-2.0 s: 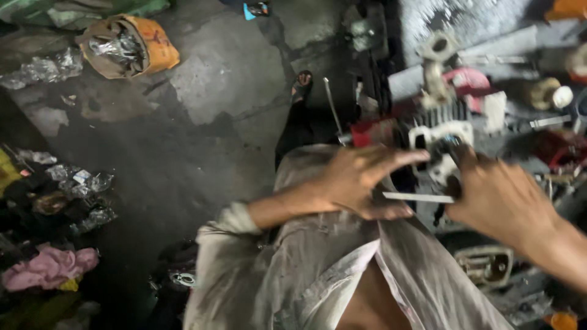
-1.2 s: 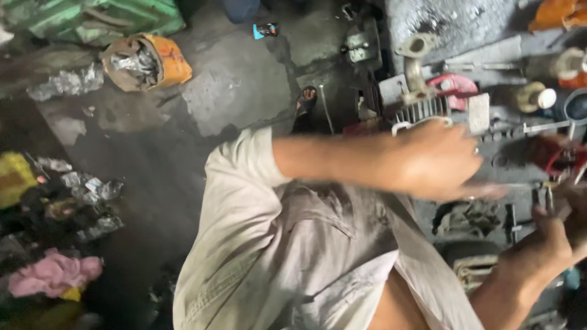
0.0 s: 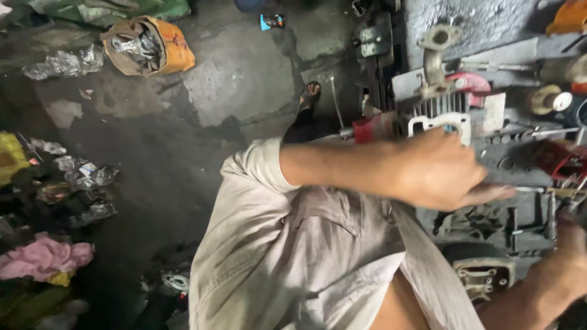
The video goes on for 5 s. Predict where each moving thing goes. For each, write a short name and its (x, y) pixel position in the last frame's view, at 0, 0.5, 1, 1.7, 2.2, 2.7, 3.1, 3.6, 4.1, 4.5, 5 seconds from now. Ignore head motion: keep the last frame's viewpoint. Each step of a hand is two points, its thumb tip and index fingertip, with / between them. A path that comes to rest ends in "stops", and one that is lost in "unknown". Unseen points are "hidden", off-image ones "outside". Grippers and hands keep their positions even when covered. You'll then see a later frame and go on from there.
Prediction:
steel T-handle cutter holder: (523, 190) (456, 159) (467, 167) (428, 191) (457, 169) (541, 279) (469, 189) (389, 198) (396, 230) (304, 207) (253, 176)
blue valve seat cutter: (448, 138) (448, 136) (446, 134) (440, 144) (469, 183) (506, 233) (444, 204) (391, 179) (416, 224) (310, 194) (260, 162)
dirty grey rag: (472, 222) (472, 222) (472, 222) (472, 222) (472, 222) (472, 222) (472, 222) (472, 222) (470, 207) (497, 216) (494, 199)
left hand: (490, 192)/(430, 182) (415, 186)/(422, 132) (586, 187)/(563, 164) (380, 188)/(385, 160) (523, 206)/(515, 182) unknown
right hand: (541, 212)/(570, 179) (460, 198)/(471, 164) (484, 158)/(445, 148) (444, 200)/(463, 169) (471, 165)/(436, 152) (533, 293)/(533, 265) (441, 213)/(442, 202) (431, 229)/(428, 212) (470, 214)/(492, 224) (534, 227)/(530, 222) (472, 186)/(474, 178)

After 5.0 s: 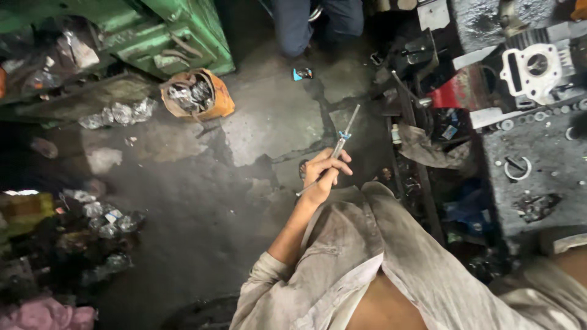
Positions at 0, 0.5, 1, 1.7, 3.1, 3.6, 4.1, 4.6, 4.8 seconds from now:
steel T-handle cutter holder: (337, 151) (310, 143) (331, 146) (333, 96) (371, 181) (354, 182) (355, 184) (364, 168) (370, 171)
blue valve seat cutter: (344, 136) (317, 131) (337, 134) (338, 77) hidden (370, 182) hidden hidden hidden
dirty grey rag: (574, 163) (569, 129) (563, 88) (563, 104) (388, 182) (404, 135) (375, 179) (377, 164) (381, 167)
left hand: (337, 168)/(347, 171) (309, 161)/(318, 161) (331, 163)/(339, 164) (339, 106)/(326, 79) (372, 182)/(389, 174) (346, 186)/(360, 176) (359, 185)/(367, 177) (365, 150)/(358, 139) (377, 162)/(369, 137)
right hand: (552, 146)/(549, 141) (528, 94)/(532, 83) (552, 80)/(563, 62) (560, 123)/(576, 103) (387, 190)/(381, 169) (399, 142)/(386, 129) (373, 190)/(359, 173) (368, 170)/(377, 163) (372, 181)/(374, 177)

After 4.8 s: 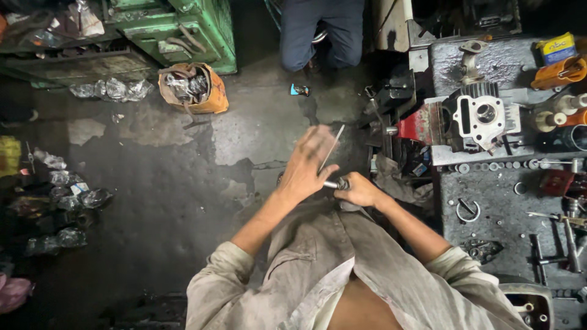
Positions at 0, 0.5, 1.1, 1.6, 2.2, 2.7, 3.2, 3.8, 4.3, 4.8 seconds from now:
steel T-handle cutter holder: (330, 184) (334, 155) (310, 191) (320, 171) (296, 166) (291, 164) (305, 161) (348, 178) (373, 191) (368, 172)
blue valve seat cutter: hidden hidden (325, 198) (337, 185) (312, 181) (307, 179) (322, 177) (365, 189) (393, 202) (428, 194)
dirty grey rag: (345, 185) (349, 161) (465, 189) (530, 202) stops
left hand: (335, 175)/(331, 150) (333, 147)/(331, 143) (305, 165)/(300, 180) (311, 139)/(312, 156) (285, 127)/(289, 147) (282, 128)/(288, 147) (294, 127)/(300, 144) (334, 144)/(337, 161) (360, 161)/(361, 176) (345, 147)/(356, 161)
right hand: (332, 196)/(335, 192) (332, 168)/(340, 168) (460, 192)/(470, 179) (338, 174)/(328, 193) (311, 184)/(308, 182) (306, 185)/(305, 180) (317, 186)/(326, 174) (359, 195)/(362, 183) (386, 205)/(386, 192) (414, 189)/(407, 188)

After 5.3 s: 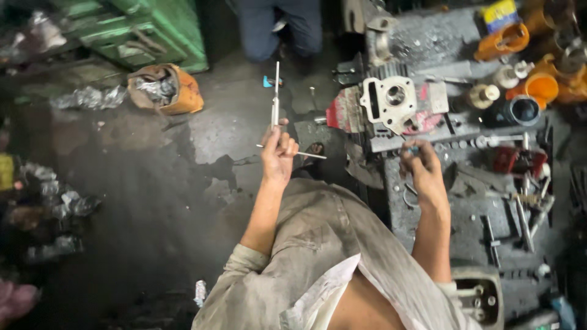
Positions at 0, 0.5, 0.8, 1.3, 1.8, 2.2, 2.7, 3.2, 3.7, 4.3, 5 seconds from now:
steel T-handle cutter holder: (275, 112) (314, 166) (302, 157) (300, 153) (305, 124) (303, 132) (339, 184) (361, 179) (317, 182) (341, 203) (277, 26)
blue valve seat cutter: (412, 150) (461, 154) hidden hidden hidden hidden hidden hidden hidden hidden hidden
dirty grey rag: (479, 182) (479, 182) (479, 182) (479, 182) (479, 182) (479, 182) (469, 188) (498, 197) (367, 185) (441, 203) (441, 203)
left hand: (274, 129)/(285, 122) (299, 169)/(314, 178) (293, 159)/(304, 166) (292, 158)/(303, 162) (302, 133)/(311, 134) (298, 139)/(310, 139) (336, 195)/(346, 195) (357, 186)/(358, 181) (314, 193)/(319, 183) (337, 213)/(338, 206) (274, 50)/(279, 53)
right hand: (406, 154)/(407, 147) (450, 147)/(461, 144) (482, 145)/(489, 141) unknown

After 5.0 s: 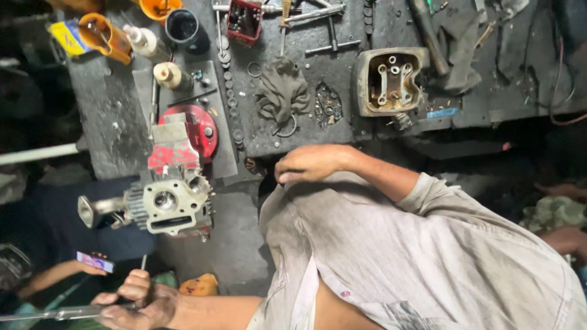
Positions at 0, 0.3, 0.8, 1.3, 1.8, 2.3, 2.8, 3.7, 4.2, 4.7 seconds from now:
steel T-handle cutter holder: (78, 313) (61, 253) (117, 187) (133, 188) (93, 209) (89, 220) (111, 211) (76, 170) (64, 184) (72, 192)
left hand: (107, 311)/(113, 295) (78, 243)/(74, 236) (128, 181)/(114, 177) (138, 181)/(125, 175) (109, 205)/(92, 201) (103, 214)/(88, 206) (109, 200)/(103, 188) (95, 175)/(107, 160) (92, 179)/(89, 166) (103, 173)/(89, 183)
right hand: (285, 185)/(281, 182) (302, 190)/(278, 206) (296, 171)/(279, 171) (290, 159)/(268, 143) (275, 172)/(265, 165) (325, 58)/(318, 46) (306, 74)/(292, 72) (254, 48)/(229, 26) outside outside

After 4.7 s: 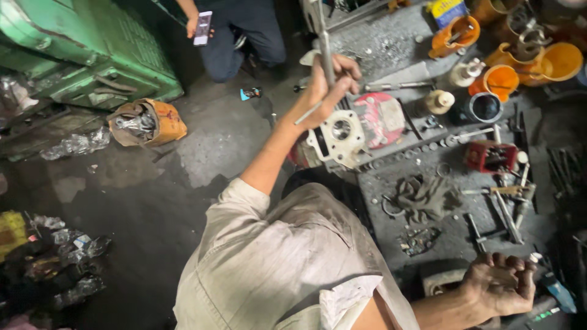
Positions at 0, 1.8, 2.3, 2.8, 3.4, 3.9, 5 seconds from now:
steel T-handle cutter holder: (327, 60) hidden hidden (338, 66) (318, 165) (271, 148) (257, 171)
small steel valve seat cutter: hidden hidden hidden hidden (459, 152) (371, 128) (303, 165)
right hand: (533, 276)/(528, 273) (552, 253)/(551, 258) (542, 251)/(563, 274) outside (469, 162)/(473, 152) (381, 137)/(378, 123) (303, 159)/(306, 158)

